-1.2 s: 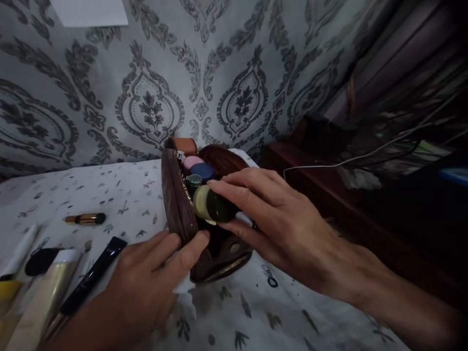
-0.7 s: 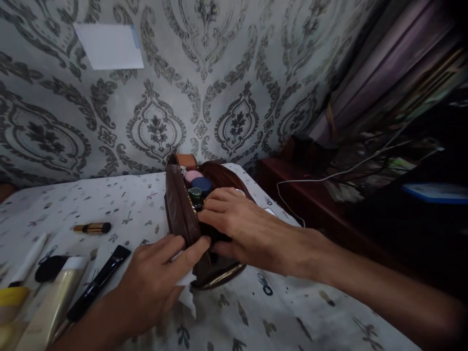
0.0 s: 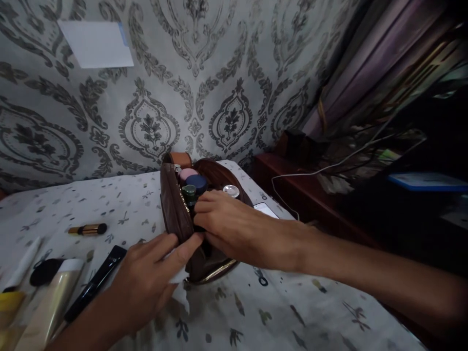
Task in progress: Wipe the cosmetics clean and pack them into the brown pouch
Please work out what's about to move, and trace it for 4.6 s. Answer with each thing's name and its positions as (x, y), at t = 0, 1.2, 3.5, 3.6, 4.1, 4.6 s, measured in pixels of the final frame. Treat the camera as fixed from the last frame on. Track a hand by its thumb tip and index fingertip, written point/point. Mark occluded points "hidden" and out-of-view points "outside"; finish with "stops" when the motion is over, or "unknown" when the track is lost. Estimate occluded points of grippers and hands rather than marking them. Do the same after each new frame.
white wipe: (181, 289) (186, 287) hidden outside outside hidden
brown zippered pouch: (201, 222) (208, 214) (194, 235) stops
left hand: (165, 265)/(200, 234) (175, 261)/(202, 233) unknown
right hand: (206, 232)/(205, 238) (223, 288)/(230, 275) outside outside outside outside

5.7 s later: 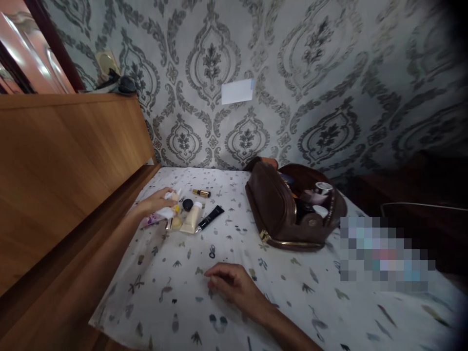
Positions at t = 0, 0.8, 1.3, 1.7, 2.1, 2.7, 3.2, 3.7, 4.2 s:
white wipe: (165, 212) (198, 231) (167, 221) (166, 241) (163, 239) (166, 243) (191, 236) (194, 208) (233, 239)
cream tube with white cap: (192, 217) (192, 217) (192, 217) (192, 217) (192, 217) (192, 217) (197, 212) (196, 211) (236, 252)
slim beige tube with silver cap: (173, 205) (210, 228) stops
left hand: (175, 200)/(175, 194) (203, 214)/(202, 210) (173, 207)/(172, 207) (178, 229)/(181, 219) (178, 227)/(177, 218) (175, 232)/(180, 218) (197, 217)/(193, 214) (201, 211)/(195, 197) (240, 239)/(234, 219)
right hand: (207, 277)/(204, 279) (208, 276)/(204, 278) (208, 276)/(204, 278) (209, 276)/(204, 278) (210, 276)/(205, 279) (209, 276)/(205, 277) (209, 278)/(205, 279) (226, 270)/(211, 260) (247, 242)/(227, 234)

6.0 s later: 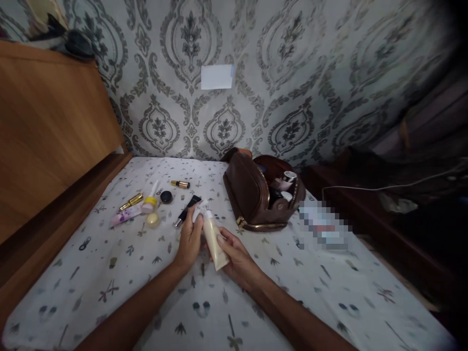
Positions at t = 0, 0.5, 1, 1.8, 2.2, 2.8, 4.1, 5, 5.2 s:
white wipe: (200, 212) (215, 222) (238, 244) (212, 227) (199, 221) (198, 217) (211, 226) (197, 218) (203, 220)
cream tube with white cap: (214, 242) (222, 242) (232, 223) (222, 247) (216, 256) (213, 247) (222, 246) (215, 249) (215, 246)
left hand: (199, 213)/(202, 202) (214, 227)/(219, 213) (228, 251)/(246, 236) (214, 230)/(214, 210) (212, 222)/(205, 207) (206, 216)/(204, 204) (215, 229)/(215, 209) (205, 216)/(204, 210) (209, 220)/(208, 210)
right hand: (217, 236)/(210, 231) (226, 225)/(216, 229) (240, 217)/(225, 223) (230, 229)/(215, 230) (218, 233)/(205, 245) (216, 236)/(206, 236) (222, 233)/(217, 227) (217, 237)/(209, 231) (219, 236)/(213, 223)

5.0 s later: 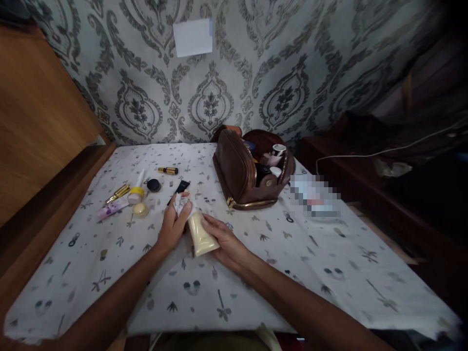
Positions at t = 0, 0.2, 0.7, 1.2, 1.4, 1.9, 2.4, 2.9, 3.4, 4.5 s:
white wipe: (181, 204) (188, 206) (199, 218) (188, 207) (194, 213) (218, 239) (196, 223) (202, 224) stops
cream tube with white cap: (201, 233) (202, 229) (208, 234) (203, 237) (206, 232) (214, 209) (208, 237) (212, 226) (216, 217) (205, 229)
left hand: (189, 201)/(189, 196) (193, 205)/(193, 195) (209, 224)/(201, 197) (194, 205)/(193, 197) (202, 214)/(196, 192) (223, 254)/(231, 221) (196, 207)/(196, 192) (207, 226)/(205, 197) (209, 219)/(208, 216) (210, 224)/(215, 220)
right hand: (200, 221)/(195, 216) (202, 220)/(199, 207) (207, 212)/(202, 219) (204, 218)/(199, 213) (208, 212)/(202, 210) (216, 204)/(211, 208) (207, 213)/(201, 212) (218, 205)/(208, 204) (223, 203)/(216, 202) (204, 226)/(195, 214)

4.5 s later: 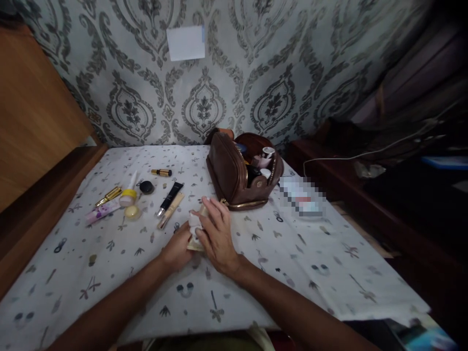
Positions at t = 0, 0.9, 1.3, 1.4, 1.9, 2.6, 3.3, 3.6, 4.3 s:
white wipe: (195, 225) (224, 224) (212, 227) (216, 226) (208, 225) (210, 225) (195, 240) (201, 235) (211, 238)
cream tube with white cap: (198, 230) (209, 230) (203, 233) (207, 229) (207, 240) (201, 224) (195, 216) (194, 216) (196, 202)
left hand: (202, 225)/(208, 221) (209, 225)/(218, 218) (206, 222)/(213, 212) (208, 224)/(214, 211) (204, 221)/(210, 212) (191, 212)/(199, 209) (185, 206)/(193, 208) (202, 220)/(199, 212) (204, 196)/(202, 189)
right hand: (197, 227)/(188, 215) (221, 201)/(217, 196) (222, 204)/(213, 196) (226, 202)/(216, 198) (213, 212)/(217, 198) (213, 212)/(206, 215) (188, 235)/(192, 212) (189, 235)/(193, 222) (209, 249)/(196, 229)

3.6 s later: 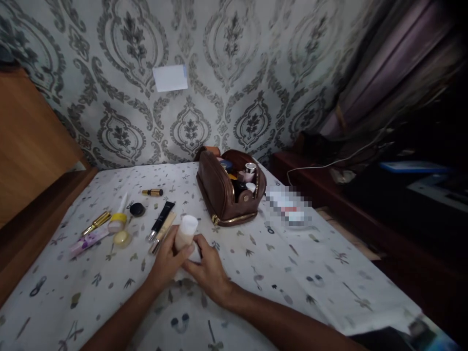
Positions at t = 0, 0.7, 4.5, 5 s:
white wipe: (193, 256) (203, 259) hidden hidden
cream tube with white cap: (185, 237) (184, 223) (239, 179) (239, 178)
left hand: (193, 240)/(190, 231) (192, 216)/(192, 208) (243, 180)/(240, 176) unknown
right hand: (181, 257)/(185, 243) (202, 271)/(187, 251) unknown

